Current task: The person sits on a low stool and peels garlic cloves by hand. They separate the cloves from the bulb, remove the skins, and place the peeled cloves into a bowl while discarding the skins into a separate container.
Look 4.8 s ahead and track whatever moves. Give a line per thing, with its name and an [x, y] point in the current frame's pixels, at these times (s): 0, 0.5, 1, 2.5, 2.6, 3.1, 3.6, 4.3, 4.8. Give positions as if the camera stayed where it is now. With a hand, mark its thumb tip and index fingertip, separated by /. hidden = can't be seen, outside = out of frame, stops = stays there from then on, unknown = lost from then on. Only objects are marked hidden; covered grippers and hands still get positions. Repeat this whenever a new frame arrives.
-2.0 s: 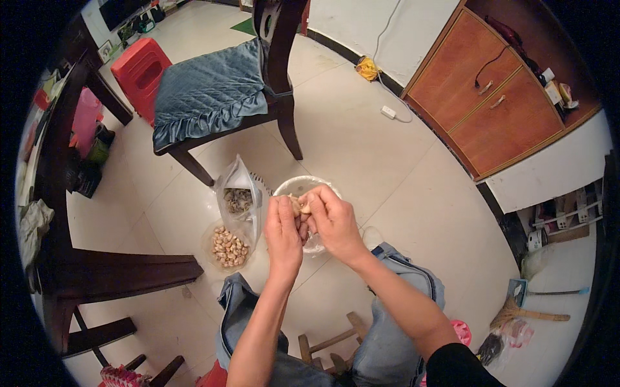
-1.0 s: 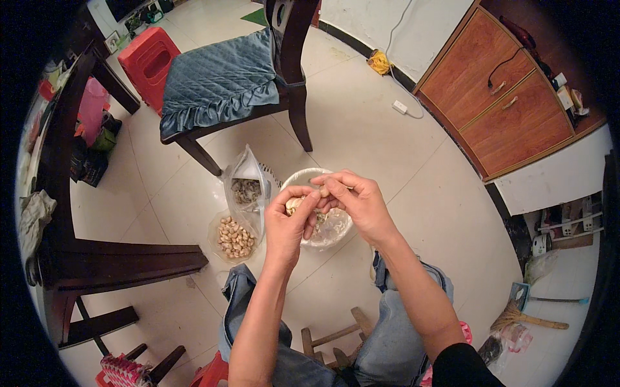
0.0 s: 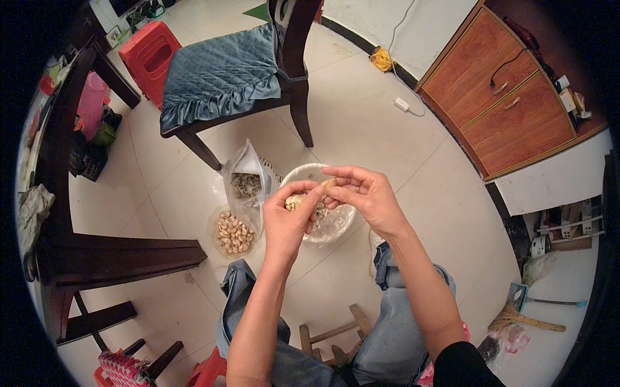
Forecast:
partial garlic bulb: [295, 202] [309, 203] [321, 194] [317, 190] [317, 189] [320, 189] [318, 190] [307, 188] [297, 189]
left hand: [318, 188]/[318, 190] [284, 173]/[317, 173] [308, 186]/[322, 172] [321, 192]/[324, 178] [321, 192]/[324, 178] [321, 193]/[323, 179] [320, 192]/[325, 179] [299, 184]/[311, 171] [281, 185]/[298, 173]
right hand: [332, 189]/[325, 173] [332, 189]/[326, 184] [329, 183]/[324, 185] [329, 183]/[327, 194] [329, 183]/[328, 193] [331, 183]/[329, 192] [331, 184]/[329, 195] [331, 178]/[324, 188] [323, 184]/[318, 186]

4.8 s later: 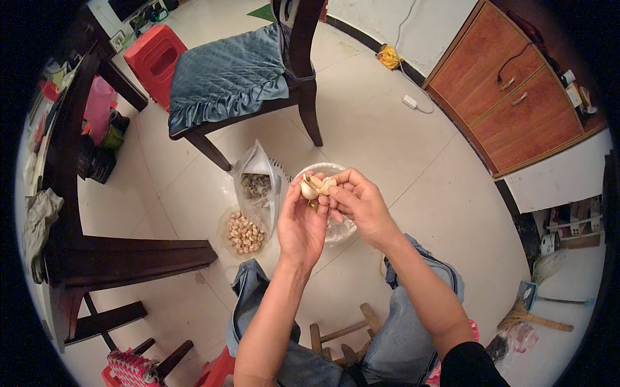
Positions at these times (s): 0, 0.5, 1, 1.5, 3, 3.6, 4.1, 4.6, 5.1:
partial garlic bulb: [309, 189] [297, 193] [300, 196] [310, 198] [297, 201] [312, 203] [319, 206] [322, 195] [316, 197]
pale garlic clove: [327, 185] [325, 193] [336, 190] [348, 191] [329, 191] [356, 193] [356, 198] hidden hidden
left hand: [293, 184]/[309, 172] [301, 182]/[305, 181] [310, 183]/[316, 185] [313, 181]/[325, 176] [307, 180]/[315, 189] [293, 178]/[316, 171] [308, 181]/[325, 172] [327, 192]/[330, 184] [325, 193]/[326, 187]
right hand: [334, 183]/[329, 185] [334, 187]/[326, 192] [344, 183]/[329, 183] [353, 176]/[340, 178] [339, 185]/[333, 188] [351, 177]/[341, 176] [327, 198]/[325, 198] [339, 182]/[341, 191] [346, 181]/[342, 185]

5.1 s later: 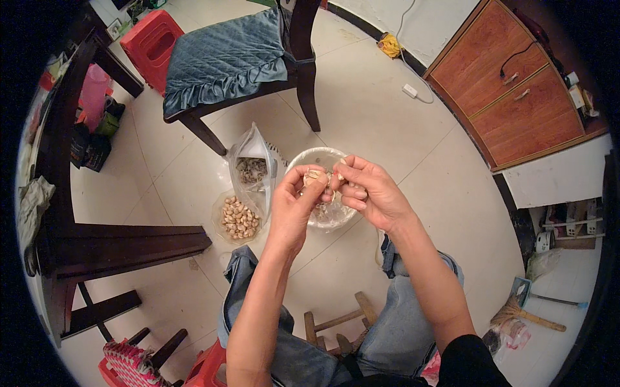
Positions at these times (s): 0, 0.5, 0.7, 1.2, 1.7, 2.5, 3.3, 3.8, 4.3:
partial garlic bulb: [313, 180] [304, 191] [302, 190] [297, 191] [298, 190] [277, 186] [273, 174] [314, 180] [315, 171]
left hand: [323, 176]/[323, 170] [329, 181]/[327, 179] [326, 180]/[325, 179] [321, 181]/[318, 184] [315, 176]/[321, 181] [283, 170]/[286, 167] [275, 174]/[265, 151] [322, 179]/[307, 152] [320, 175]/[315, 160]
right hand: [345, 163]/[340, 168] [341, 170]/[339, 173] [336, 175]/[335, 175] [352, 161]/[334, 166] [365, 151]/[341, 154] [258, 216]/[257, 214] [289, 165]/[278, 170] [318, 178]/[316, 171] [330, 171]/[329, 168]

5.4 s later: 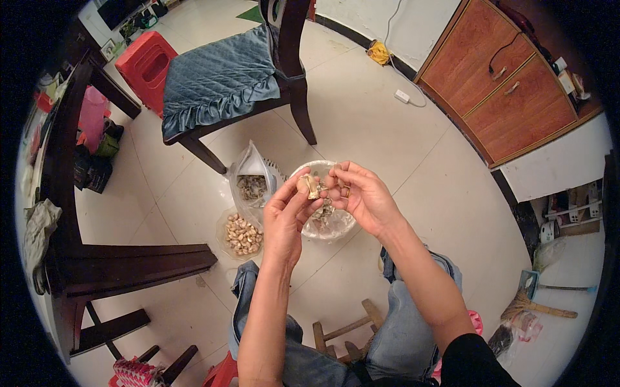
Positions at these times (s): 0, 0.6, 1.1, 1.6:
right hand: [340, 169]/[333, 174] [330, 170]/[327, 184] [319, 189]/[325, 195] [318, 180]/[323, 178]

